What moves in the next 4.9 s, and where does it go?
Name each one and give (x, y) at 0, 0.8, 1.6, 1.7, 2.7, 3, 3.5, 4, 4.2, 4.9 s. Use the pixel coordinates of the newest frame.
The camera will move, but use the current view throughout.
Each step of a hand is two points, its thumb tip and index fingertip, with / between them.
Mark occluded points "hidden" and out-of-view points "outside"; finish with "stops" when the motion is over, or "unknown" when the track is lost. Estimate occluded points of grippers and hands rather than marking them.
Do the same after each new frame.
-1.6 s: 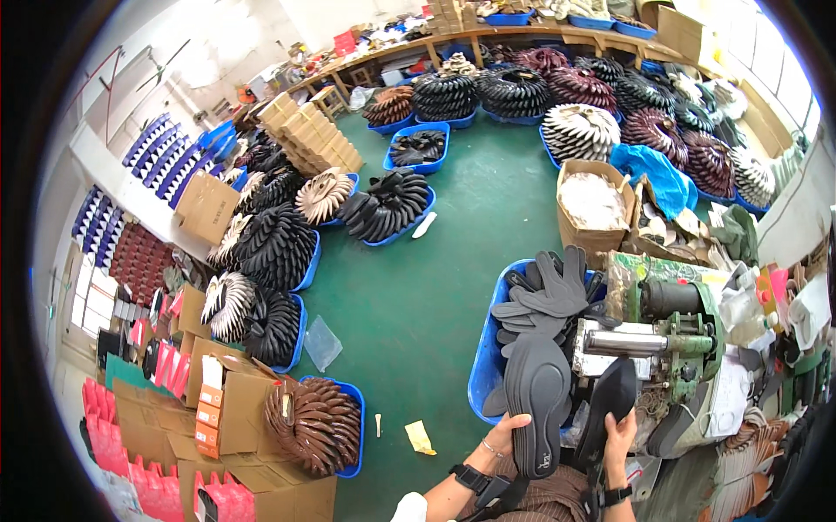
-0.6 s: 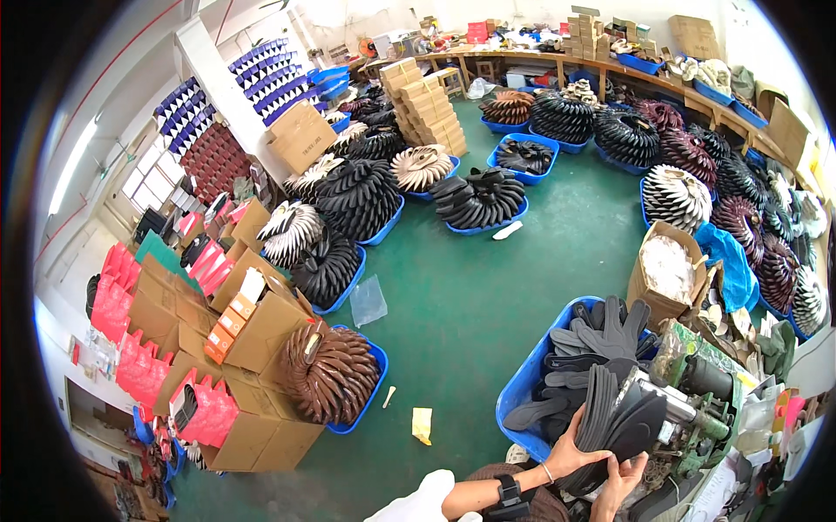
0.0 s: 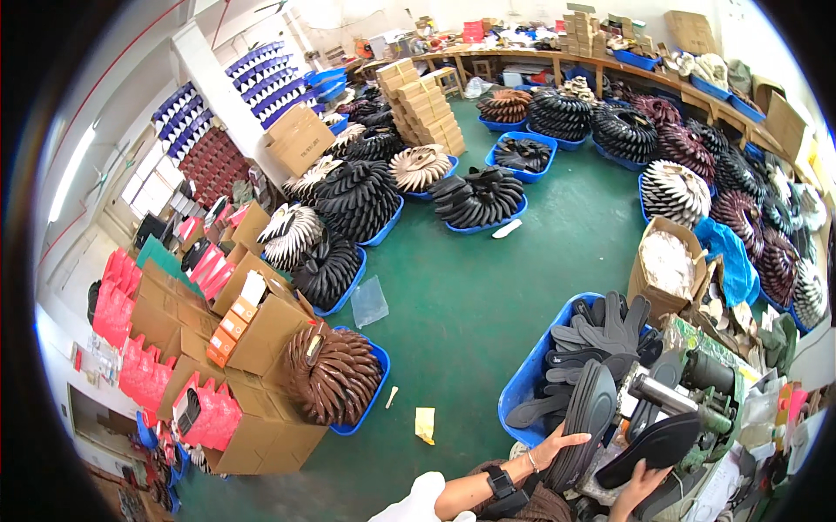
stack of dark gray insoles: (584, 420) (602, 429) (605, 434) (600, 433) (595, 435) (595, 430) (593, 432) hidden hidden hidden
black insole: hidden hidden hidden hidden hidden (636, 446) (647, 426) hidden hidden hidden
left hand: (586, 436)/(594, 422) (606, 455)/(604, 412) (608, 453)/(605, 419) (608, 452)/(605, 419) (609, 447)/(604, 424) (611, 440)/(600, 420) (596, 432)/(599, 431) (582, 442)/(581, 425) (585, 445)/(582, 430) (639, 497)/(632, 483)
right hand: (640, 461)/(664, 453) (622, 456)/(622, 457) (626, 455)/(622, 462) (633, 452)/(629, 459) (646, 438)/(641, 440) (649, 441)/(645, 443) (644, 440)/(639, 442) (612, 446)/(605, 450) (618, 492)/(622, 495) (659, 501)/(674, 491)

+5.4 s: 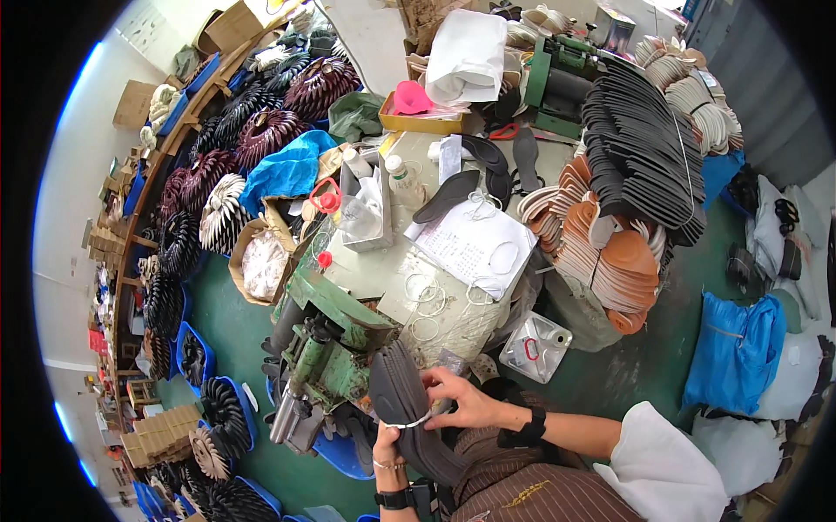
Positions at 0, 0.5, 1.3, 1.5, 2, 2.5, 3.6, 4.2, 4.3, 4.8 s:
small bundle of dark gray insoles: (409, 411) (413, 461) (315, 486) (298, 498) (296, 497) (309, 492) (314, 480) (320, 483) stops
few black insoles: hidden hidden hidden hidden (340, 460) (344, 439) hidden hidden hidden hidden
left hand: (393, 428)/(403, 396) (418, 475)/(386, 434) (345, 505)/(326, 481) (334, 507)/(314, 486) (316, 505)/(305, 481) (325, 503)/(319, 480) (334, 485)/(319, 474) (334, 482)/(328, 470) (335, 480)/(327, 470) (333, 479)/(321, 471)
right hand: (429, 426)/(430, 409) (465, 278)/(472, 288) (350, 507)/(333, 470) (332, 517)/(312, 480) (353, 482)/(347, 467) (345, 450)/(345, 443) (349, 470)/(351, 466) (342, 434)/(350, 437) (336, 457)/(346, 459) (344, 472)/(349, 467)

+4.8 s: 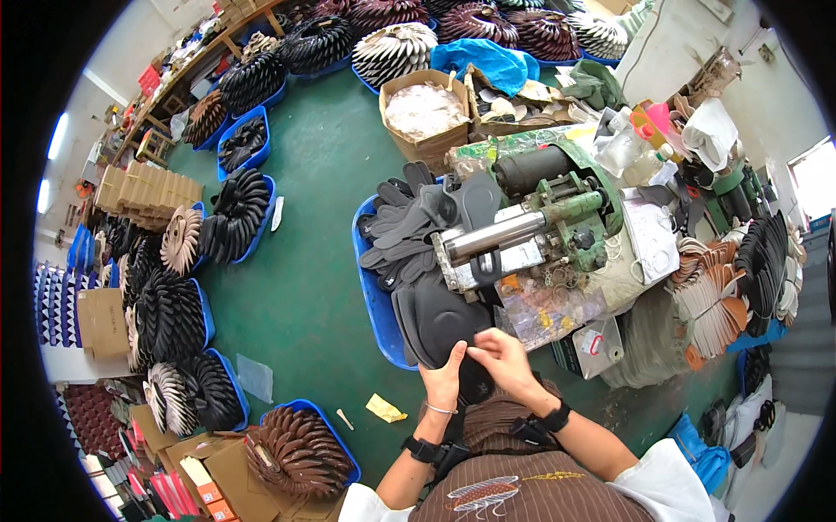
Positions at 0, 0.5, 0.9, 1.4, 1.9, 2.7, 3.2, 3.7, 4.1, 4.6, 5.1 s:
blue plastic tub of insoles: (409, 260) (409, 260) (409, 260) (409, 260) (409, 260) (419, 246) (419, 248) (419, 248) (432, 275) (401, 299) (358, 338)
small bundle of dark gray insoles: (447, 333) (425, 341) hidden hidden hidden hidden hidden hidden hidden hidden hidden
black insole: hidden hidden (464, 344) (658, 227) (650, 207) stops
left hand: (462, 342)/(436, 325) (441, 339)/(437, 330) (446, 343)/(450, 331) (377, 353)/(356, 342) (395, 220)/(387, 200) (434, 301)/(439, 267) (409, 318)/(415, 309) (355, 276)/(352, 272) (368, 286)/(364, 278) (321, 322)/(318, 312) (308, 439)/(301, 426)
right hand: (478, 340)/(482, 338) (492, 333)/(496, 339) (482, 363)/(483, 358) (658, 245)/(659, 244) (485, 323)/(489, 307) (458, 321)/(481, 302) (444, 252)/(500, 241) (436, 295)/(468, 282) (489, 378)/(493, 379) (484, 391)/(482, 385) (458, 378)/(455, 362)

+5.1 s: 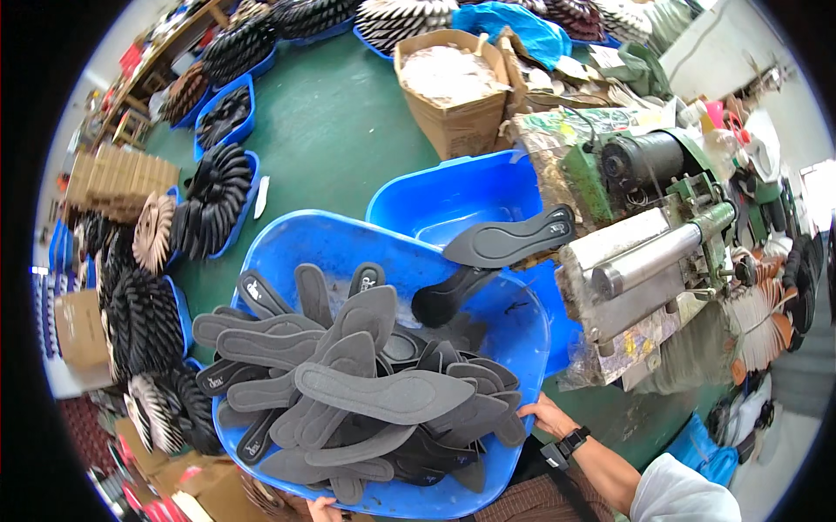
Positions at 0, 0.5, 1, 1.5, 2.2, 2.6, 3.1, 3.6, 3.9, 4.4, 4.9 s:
blue plastic tub of insoles: (379, 365) (405, 486) (461, 470) (460, 448) (427, 429) stops
large tied bundle of black insoles: (799, 281) (799, 281) (799, 281) (799, 281) (799, 281) (799, 281) (799, 281) (799, 281) (809, 272) (816, 275) (708, 278)
black insole: hidden (512, 277) (507, 292) (480, 226) (441, 365) hidden hidden hidden hidden hidden hidden
black insole with white logo: (512, 240) (512, 240) (512, 240) (520, 251) (431, 423) hidden hidden hidden hidden hidden hidden
left hand: (328, 501)/(315, 482) outside (507, 501)/(507, 497) (534, 463)/(533, 457) (545, 474)/(541, 473) (564, 491)/(553, 488) (458, 499)/(450, 487) (560, 444)/(551, 431) (570, 446)/(566, 431) (752, 388)/(740, 334) (678, 320)/(658, 322)
right hand: (517, 413)/(510, 393) (524, 452)/(512, 440) (523, 304)/(533, 280) (505, 251)/(505, 232) (471, 383)/(450, 370) (503, 487)/(482, 483) (720, 348)/(725, 336) (788, 326)/(808, 310) (804, 310)/(820, 298) unknown

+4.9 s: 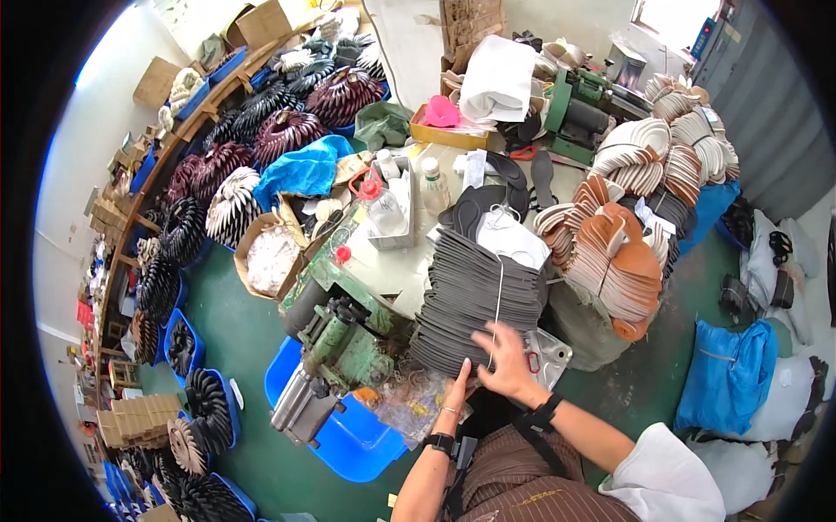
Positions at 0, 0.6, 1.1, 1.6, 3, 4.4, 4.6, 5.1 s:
stack of black pointed insoles: hidden hidden hidden (476, 242) (306, 463) (299, 489) (301, 484) (307, 488)
few black pointed insoles: hidden hidden hidden hidden hidden (350, 443) (343, 430) (372, 446)
left hand: (468, 362)/(470, 363) (489, 300)/(467, 277) (474, 317)/(458, 298) (475, 317)/(456, 298) (361, 494)/(330, 463) (309, 504)/(289, 489) (312, 504)/(294, 486) (314, 506)/(301, 487)
right hand: (484, 361)/(482, 327) (491, 306)/(492, 238) (489, 314)/(489, 244) (489, 299)/(505, 229) (338, 511)/(317, 458) (361, 450)/(351, 422) (357, 441)/(346, 411) (378, 452)/(375, 438)

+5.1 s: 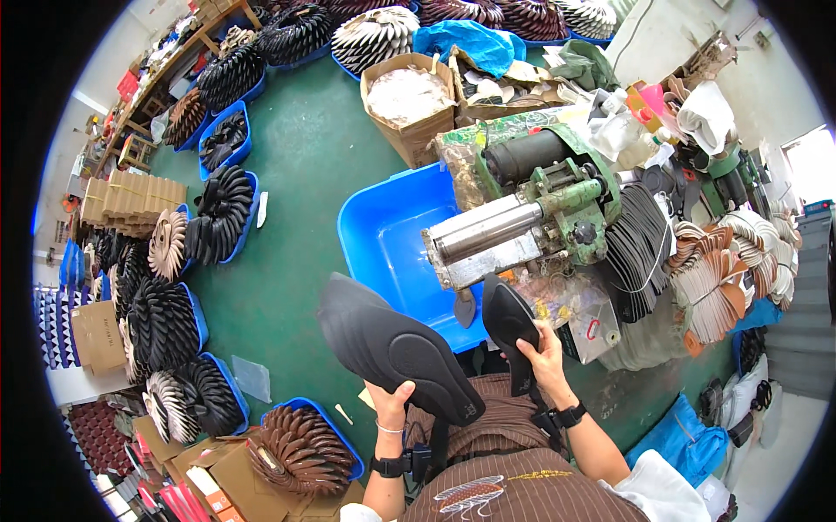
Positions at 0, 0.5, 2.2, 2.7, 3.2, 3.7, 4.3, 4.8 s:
stack of black pointed insoles: (396, 352) (413, 347) (418, 340) (410, 332) (415, 338) (429, 329) (404, 329) (404, 341)
few black pointed insoles: (511, 326) (505, 297) hidden hidden hidden hidden hidden hidden
few black pointed insoles: hidden hidden hidden (483, 312) (511, 308) hidden hidden hidden
left hand: (408, 380)/(375, 347) (428, 378)/(386, 342) (435, 360)/(392, 329) (439, 356)/(396, 329) (434, 360)/(401, 331) (449, 367)/(377, 323) (431, 347)/(364, 326) (404, 360)/(398, 332)
right hand: (517, 335)/(521, 319) (506, 296)/(506, 286) (474, 322)/(478, 297) (494, 349)/(509, 303) (511, 312)/(514, 292) (455, 370)/(468, 322) (518, 340)/(523, 321) (523, 324)/(532, 297)

